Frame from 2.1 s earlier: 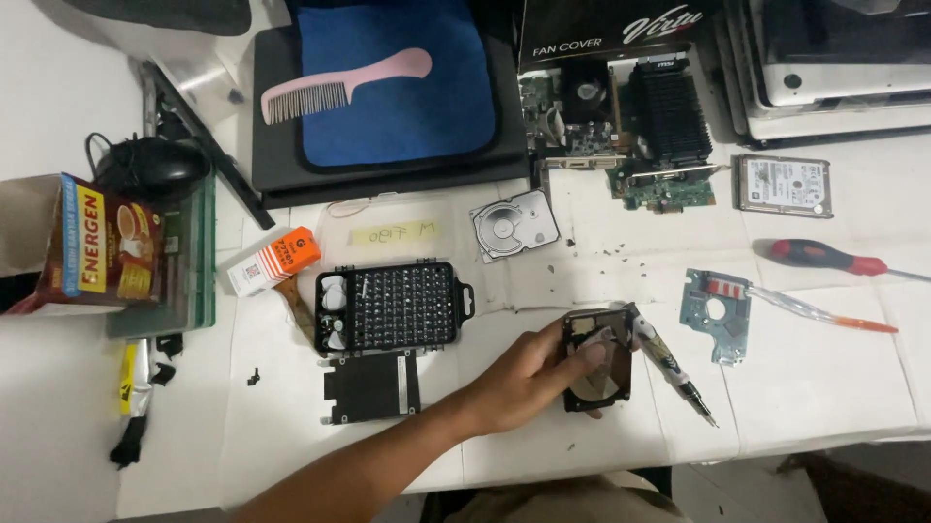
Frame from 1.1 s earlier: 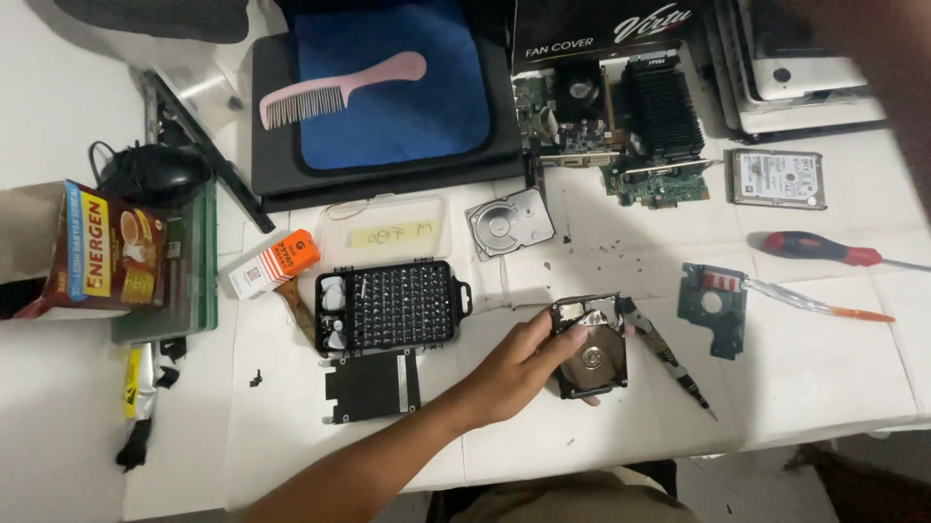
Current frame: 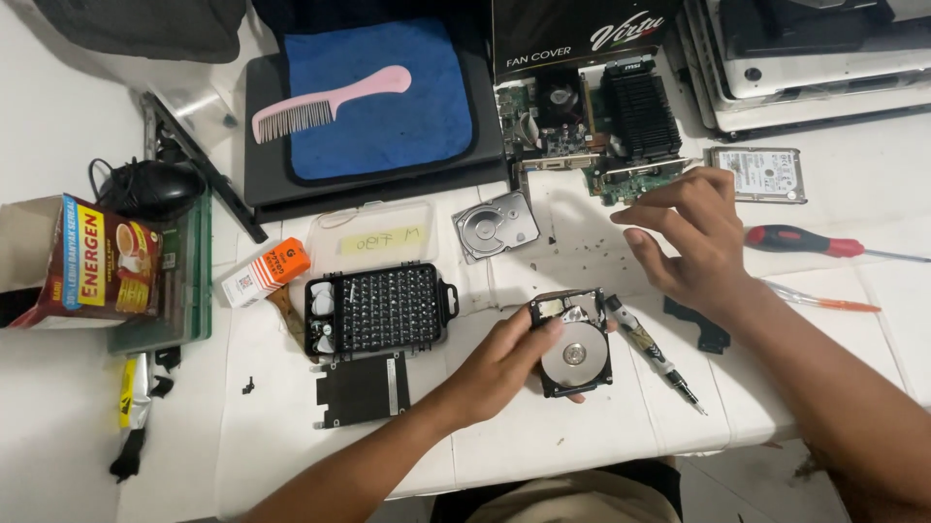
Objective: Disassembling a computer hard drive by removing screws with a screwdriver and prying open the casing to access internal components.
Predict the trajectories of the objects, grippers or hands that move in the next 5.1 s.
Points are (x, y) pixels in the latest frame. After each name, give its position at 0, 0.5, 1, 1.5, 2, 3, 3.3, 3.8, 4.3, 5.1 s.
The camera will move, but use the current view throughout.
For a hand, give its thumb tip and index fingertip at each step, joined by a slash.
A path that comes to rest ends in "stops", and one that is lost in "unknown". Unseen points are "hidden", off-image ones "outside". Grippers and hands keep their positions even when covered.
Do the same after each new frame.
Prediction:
open black hard drive with platter: (572, 343) (571, 343) (573, 344) (571, 343) (508, 281) (548, 311) (556, 320) (557, 323) stops
left hand: (570, 327)/(589, 335) (557, 338)/(569, 337) (565, 324)/(592, 343) (567, 337)/(579, 341) (489, 280)/(515, 259) (540, 322)/(521, 294) (552, 328)/(560, 278) (555, 327)/(561, 285) stops
right hand: (627, 226)/(621, 218) (629, 218)/(624, 212) (628, 220)/(623, 218) (627, 220)/(623, 219) (588, 264)/(587, 258) (609, 261)/(603, 252) (601, 276)/(603, 257) (595, 298)/(588, 278) (587, 302)/(584, 287) (580, 306)/(574, 289)

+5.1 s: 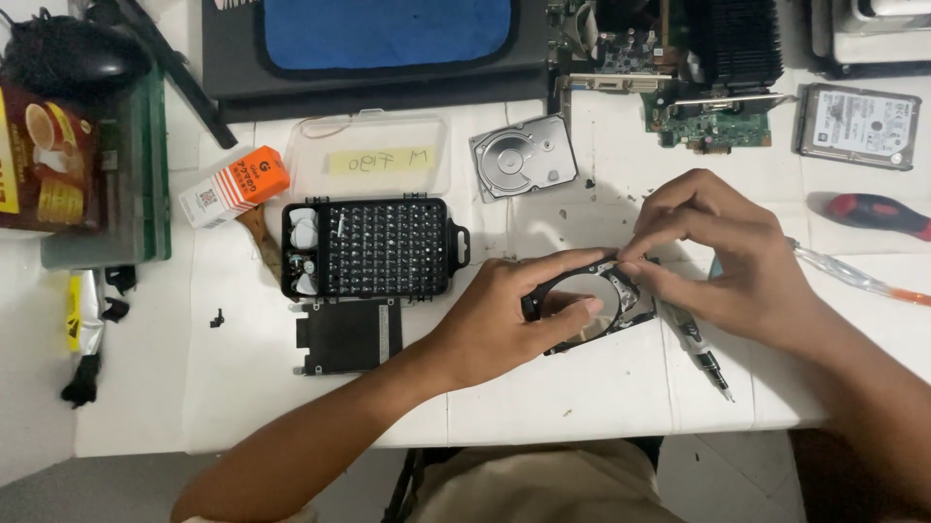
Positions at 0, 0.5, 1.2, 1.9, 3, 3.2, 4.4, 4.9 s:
open black hard drive with platter: (589, 301) (589, 300) (588, 296) (586, 299) (587, 304) (584, 311) (568, 303) (577, 296)
left hand: (596, 311)/(612, 252) (590, 304)/(608, 253) (597, 310)/(603, 253) (597, 312)/(602, 260) (592, 304)/(612, 267) (591, 298)/(609, 281) (583, 290)/(585, 278) (584, 291)/(593, 256)
right hand: (628, 276)/(625, 254) (645, 263)/(635, 243) (622, 273)/(618, 247) (615, 275)/(615, 256) (613, 284)/(602, 263) (611, 289)/(603, 270) (605, 295)/(604, 275) (628, 276)/(637, 257)

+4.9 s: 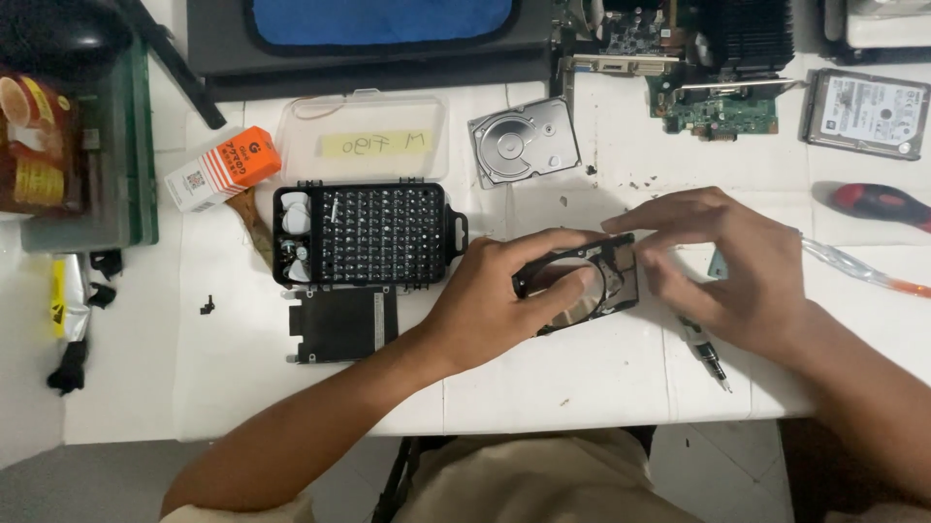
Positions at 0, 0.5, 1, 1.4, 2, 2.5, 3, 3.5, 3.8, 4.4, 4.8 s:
open black hard drive with platter: (579, 283) (580, 287) (577, 285) (577, 288) (588, 302) (591, 306) (591, 307) (592, 311) (595, 332) (592, 355) (588, 343)
left hand: (587, 278)/(596, 242) (589, 278)/(597, 244) (590, 280)/(596, 241) (590, 287)/(600, 244) (595, 291)/(620, 252) (597, 283)/(616, 256) (598, 290)/(619, 257) (598, 288)/(616, 264) (606, 312)/(628, 292) (607, 344)/(630, 323) (600, 333)/(628, 304)
right hand: (632, 264)/(642, 244) (634, 260)/(633, 242) (617, 259)/(612, 236) (609, 273)/(615, 256) (614, 272)/(625, 255) (630, 265)/(630, 246) (619, 274)/(634, 252) (623, 266)/(633, 249) (651, 202)/(650, 197) (572, 238)/(563, 226) (598, 226)/(570, 213)

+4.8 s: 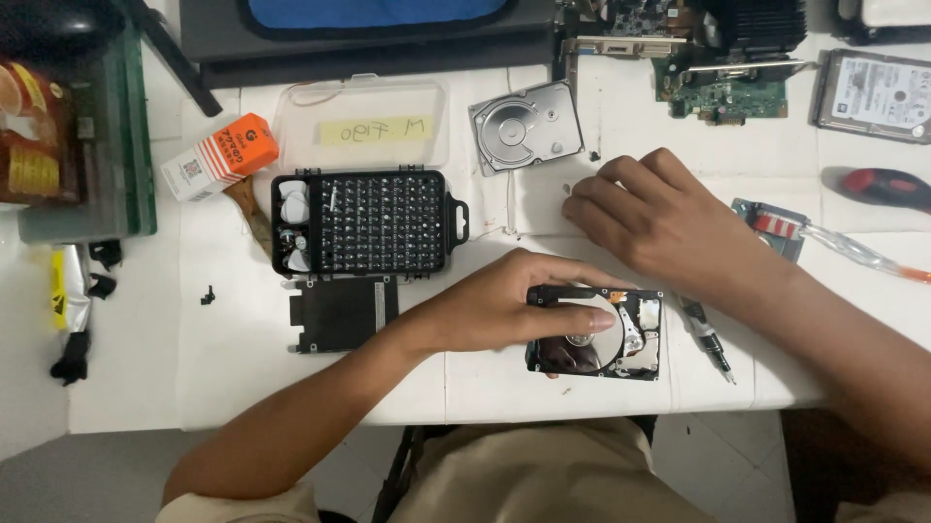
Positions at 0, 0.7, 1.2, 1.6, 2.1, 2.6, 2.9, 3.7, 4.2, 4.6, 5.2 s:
open black hard drive with platter: (594, 333) (588, 306) (587, 308) (590, 322) (597, 329) (598, 323) (593, 303) stops
silver and black precision screwdriver: (692, 315) (692, 315) (692, 315) (692, 315) (692, 315) (692, 315) (692, 315) (766, 188) (754, 221) (739, 218) (734, 238)
left hand: (606, 322)/(635, 293) (599, 295)/(622, 264) (598, 296)/(619, 268) (605, 320)/(604, 291) (605, 328)/(587, 289) (604, 318)/(600, 280) (600, 292)/(614, 263) (604, 281)/(619, 250) (600, 275)/(619, 245) (599, 276)/(618, 247) (598, 279)/(617, 254)
right hand: (604, 213)/(575, 200) (621, 282)/(603, 264) (616, 281)/(599, 260) (623, 295)/(610, 285) (629, 301)/(615, 280) (652, 251)/(638, 237) (670, 304)/(718, 298) (698, 218)/(900, 120) (712, 227)/(853, 196) (707, 227)/(844, 190) (827, 221)/(782, 257)

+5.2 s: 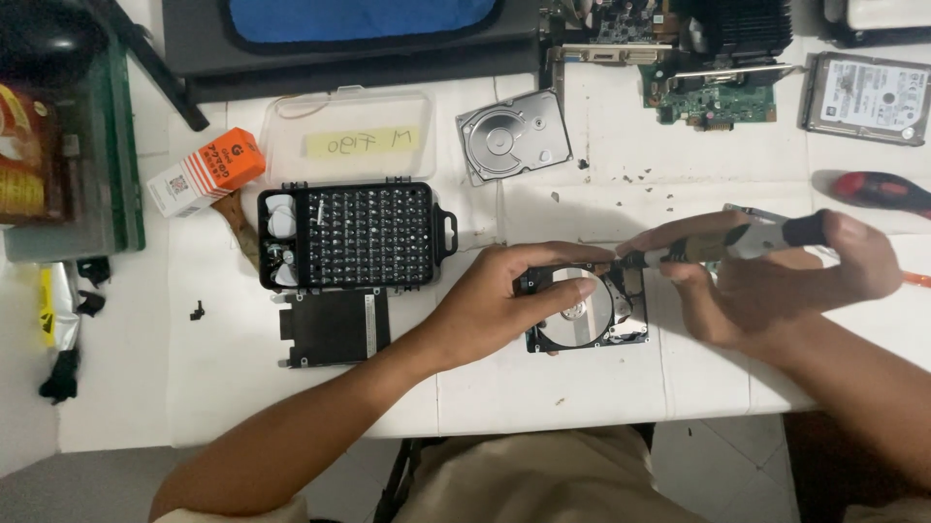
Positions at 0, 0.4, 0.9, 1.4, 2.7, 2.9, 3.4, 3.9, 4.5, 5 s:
open black hard drive with platter: (583, 305) (585, 305) (583, 303) (587, 306) (585, 304) (585, 305) (597, 265) (502, 221) (429, 149) (453, 166)
silver and black precision screwdriver: (723, 244) (707, 258) (703, 253) (711, 270) (715, 288) (716, 291) (773, 201) (596, 294) (587, 325) (587, 325)
silver hard drive cover: (514, 137) (514, 137) (514, 137) (514, 137) (514, 137) (514, 137) (514, 137) (514, 137) (514, 137) (551, 117)
left hand: (589, 286)/(608, 260) (588, 289)/(604, 252) (590, 295)/(605, 259) (593, 294)/(609, 260) (594, 285)/(606, 264) (594, 287)/(608, 263) (579, 264)/(575, 215) (473, 192)/(468, 169) (396, 137)/(386, 97) (405, 151)/(408, 110)
right hand: (818, 224)/(774, 262) (791, 235)/(658, 274) (778, 260)/(649, 272) (673, 338)/(729, 248) (780, 294)/(623, 267) (778, 292)/(616, 263) (731, 207)/(849, 215) (597, 310)/(570, 272) (600, 203)/(578, 188) (535, 177)/(550, 168)

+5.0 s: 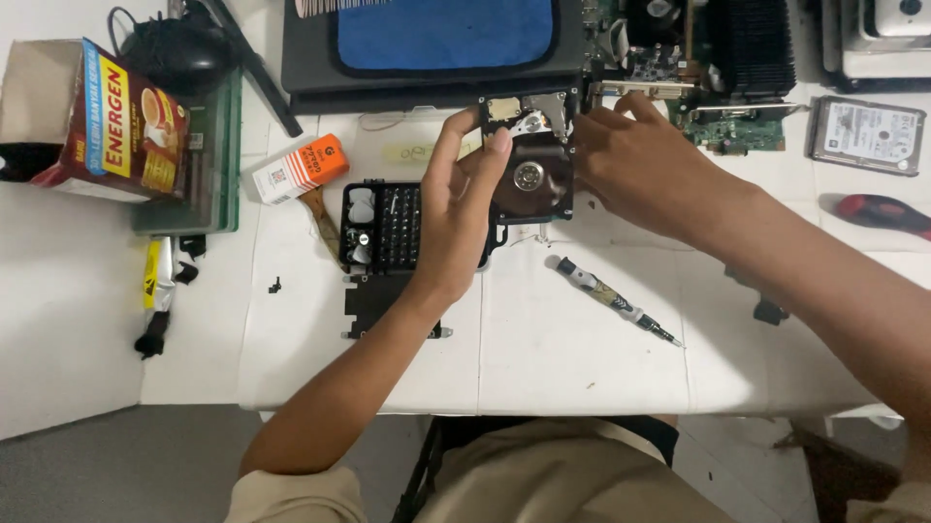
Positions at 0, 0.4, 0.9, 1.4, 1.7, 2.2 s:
open black hard drive with platter: (528, 160) (525, 139) (596, 183) (637, 223) (646, 252) (638, 225)
silver hard drive cover: (612, 126) (638, 113) (693, 180) (687, 248) (664, 249) (644, 221)
left hand: (498, 142)/(492, 117) (505, 147)/(500, 126) (582, 200)/(567, 147) (640, 256)/(630, 190) (640, 271)/(653, 216) (617, 233)/(628, 185)
right hand: (582, 186)/(596, 179) (668, 112)/(660, 95) (727, 170)/(763, 130) (679, 204)/(702, 179) (659, 219)/(684, 190) (673, 201)/(688, 172)

